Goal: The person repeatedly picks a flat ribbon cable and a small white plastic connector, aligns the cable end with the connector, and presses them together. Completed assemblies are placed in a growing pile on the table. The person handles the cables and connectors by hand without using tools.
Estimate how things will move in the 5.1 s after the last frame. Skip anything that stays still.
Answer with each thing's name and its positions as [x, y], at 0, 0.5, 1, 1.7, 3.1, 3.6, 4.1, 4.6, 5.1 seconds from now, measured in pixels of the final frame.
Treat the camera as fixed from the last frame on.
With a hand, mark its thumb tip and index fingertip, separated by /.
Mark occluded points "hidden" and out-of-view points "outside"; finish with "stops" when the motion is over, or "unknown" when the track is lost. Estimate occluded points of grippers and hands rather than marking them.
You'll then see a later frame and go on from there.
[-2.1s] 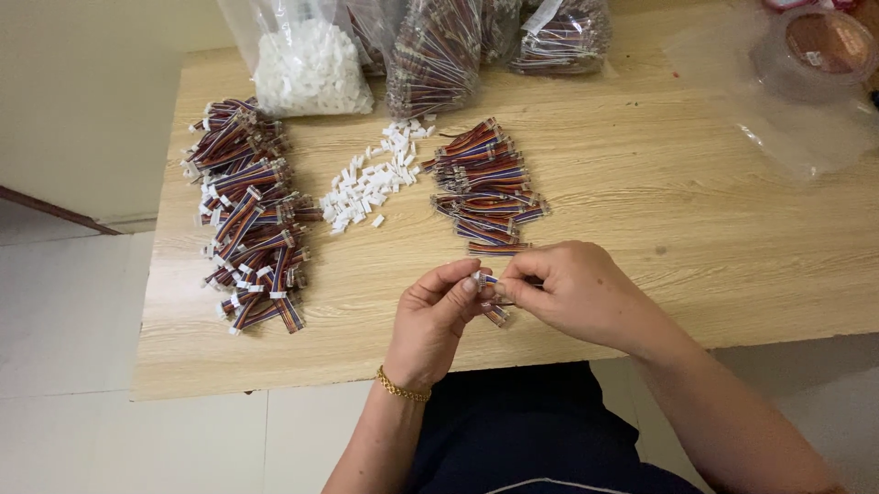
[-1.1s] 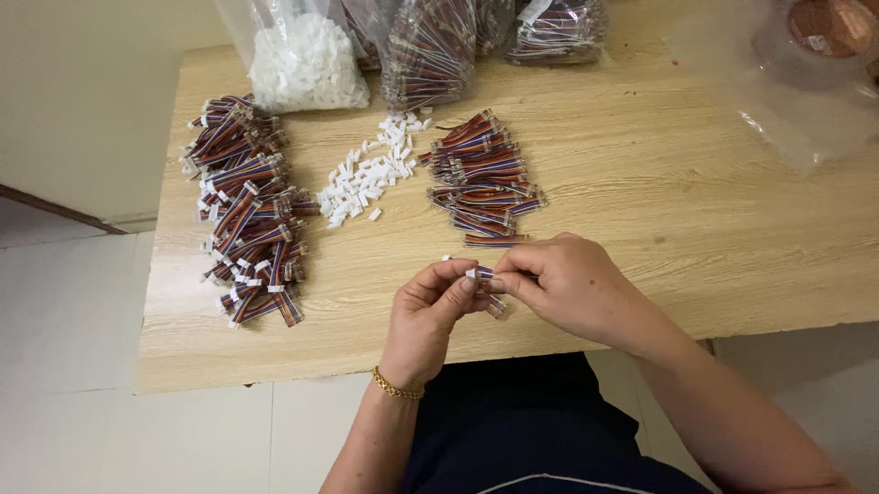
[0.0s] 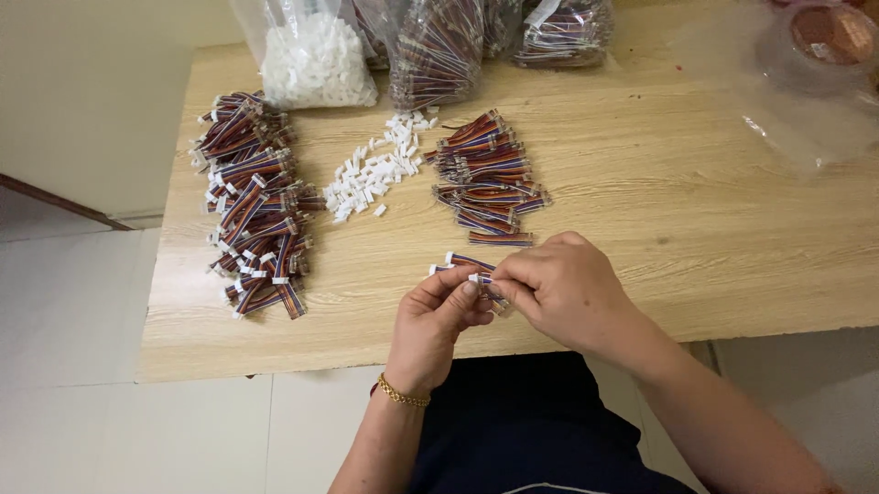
multicolored ribbon cable: [490, 281] [492, 283] [492, 283] [493, 284] [497, 288] [499, 290] [503, 288] [502, 292] [509, 290]
left hand: [472, 285]/[478, 272] [474, 288]/[481, 276] [472, 285]/[482, 275] [473, 286]/[483, 279] [476, 289]/[486, 283] stops

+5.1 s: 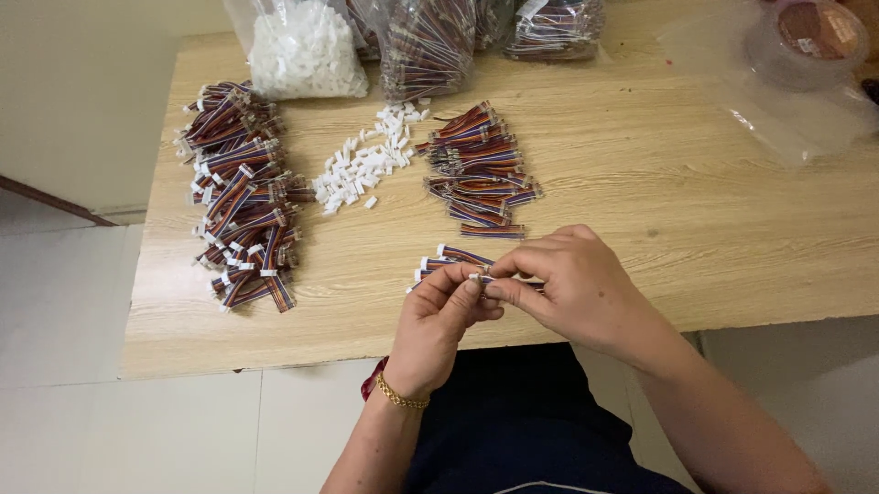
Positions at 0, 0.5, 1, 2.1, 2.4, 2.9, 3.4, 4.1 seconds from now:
multicolored ribbon cable: [500, 280] [493, 278] [491, 277] [494, 258] [499, 249] [490, 248] stops
small white plastic connector: [474, 277] [478, 276] [473, 275] [457, 253] [464, 244] [455, 242] stops
left hand: [472, 283]/[482, 276] [479, 281]/[484, 270] [471, 280]/[478, 269] [454, 256]/[459, 239] [448, 255]/[464, 251] [455, 256]/[465, 257] [480, 264]/[481, 268] [464, 257]/[466, 258]
right hand: [490, 285]/[497, 285] [494, 278]/[509, 281] [494, 278]/[507, 285] [517, 265]/[520, 272] [516, 253]/[521, 266] [506, 256]/[512, 267] [495, 264]/[495, 256] [493, 262]/[482, 240]

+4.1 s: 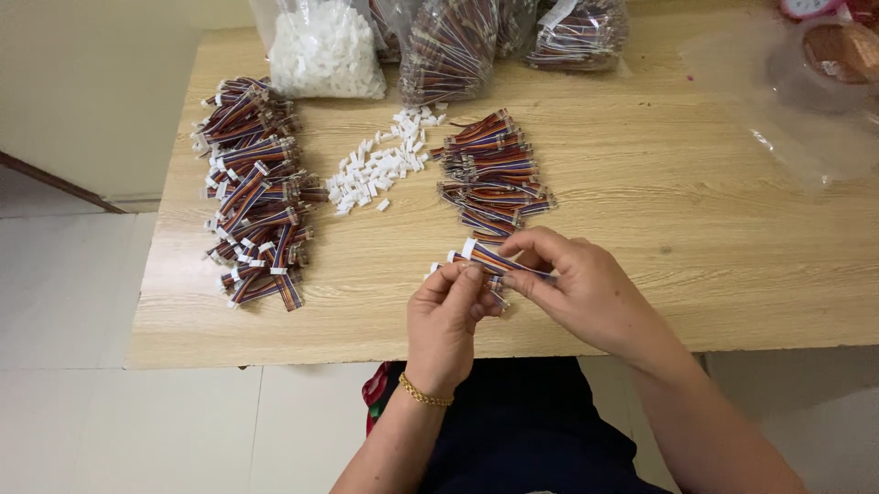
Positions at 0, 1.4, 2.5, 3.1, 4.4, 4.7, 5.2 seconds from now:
multicolored ribbon cable: [501, 262] [498, 280] [493, 286] [495, 285] [511, 313] [512, 313] [506, 305]
small white plastic connector: [468, 248] [478, 272] [475, 285] [476, 283] [490, 308] [492, 310] [488, 302]
left hand: [476, 268]/[478, 269] [475, 274]/[481, 265] [470, 289]/[475, 280] [473, 286]/[479, 278] [487, 314]/[492, 303] [490, 315]/[494, 302] [488, 310]/[488, 296]
right hand: [507, 276]/[497, 254] [501, 293]/[511, 300] [501, 293]/[514, 308] [505, 296]/[522, 307] [524, 323]/[537, 335] [525, 321]/[534, 334] [515, 311]/[521, 317]

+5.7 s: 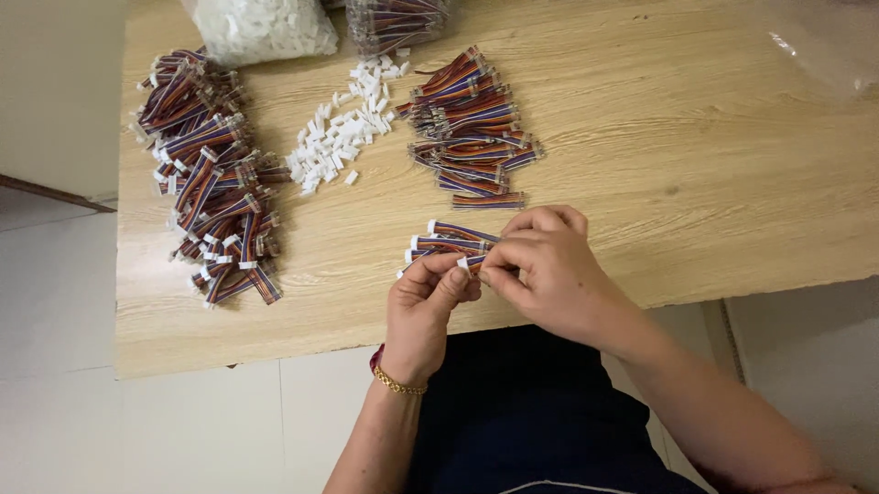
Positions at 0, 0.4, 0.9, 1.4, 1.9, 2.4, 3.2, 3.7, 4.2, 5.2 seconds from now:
multicolored ribbon cable: [478, 262] [477, 250] [462, 225] [455, 231] [452, 248] stops
small white plastic connector: [463, 262] [465, 255] [429, 226] [424, 242] hidden hidden [420, 249] stops
multicolored ribbon cable: [489, 200] [489, 200] [489, 200] [490, 202] [486, 186] [488, 222] [511, 272] [508, 266] [509, 253] [499, 269]
left hand: [463, 270]/[463, 256] [465, 260]/[466, 249] [425, 234]/[424, 217] [429, 236]/[421, 216] [459, 245]/[451, 223] [473, 234]/[474, 224] [519, 282]/[527, 284] [509, 273]/[518, 279] [483, 280]/[495, 286] [481, 279]/[487, 279]
right hand: [485, 271]/[494, 277] [483, 259]/[491, 264] [499, 212]/[484, 196] [507, 204]/[514, 186] [510, 195]/[504, 172] [504, 214]/[487, 221] [515, 248]/[510, 242] [514, 249]/[510, 246] [534, 227]/[531, 218] [510, 267]/[528, 263]

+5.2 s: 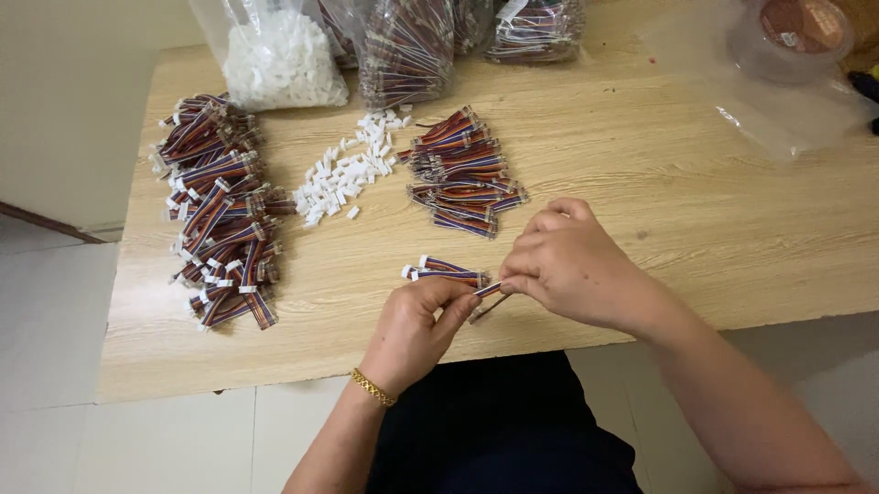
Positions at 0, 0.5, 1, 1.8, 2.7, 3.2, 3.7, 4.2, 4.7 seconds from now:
multicolored ribbon cable: [489, 291] [478, 291] [467, 290] [471, 247] [485, 304] [485, 309] [479, 313] stops
small white plastic connector: [353, 213] [353, 213] [353, 213] hidden [458, 300] [458, 306] stops
left hand: [474, 296]/[479, 296] [468, 294]/[471, 295] [461, 290]/[463, 289] [362, 216]/[358, 213] [449, 299]/[458, 282] [450, 302]/[462, 286] stops
right hand: [500, 286]/[516, 284] [488, 289]/[496, 290] [473, 288]/[480, 294] [468, 248]/[472, 257] [485, 305]/[491, 315] [488, 311]/[493, 321] stops

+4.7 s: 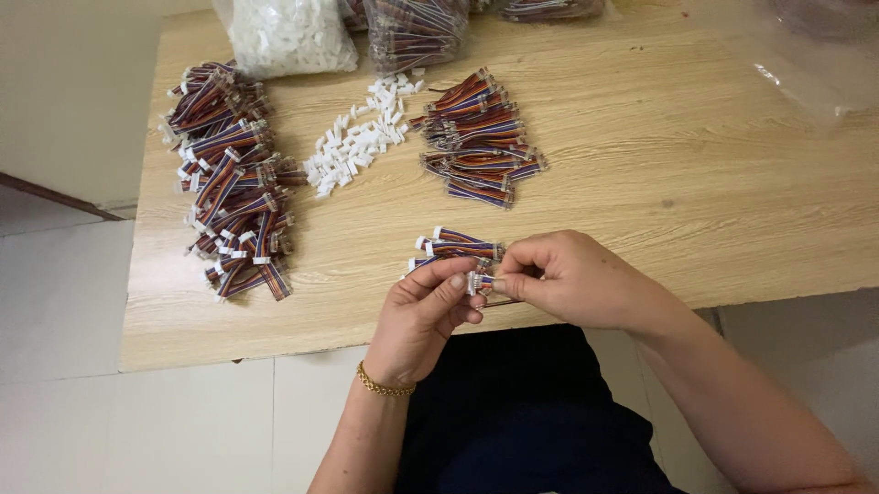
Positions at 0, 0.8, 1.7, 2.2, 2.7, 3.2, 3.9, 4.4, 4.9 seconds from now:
left hand: [463, 278]/[475, 261] [466, 280]/[474, 263] [465, 278]/[473, 262] [468, 279]/[474, 263] [476, 281]/[482, 268] [473, 277]/[476, 266] [471, 277]/[477, 267] [469, 282]/[476, 271] [474, 288]/[479, 278]

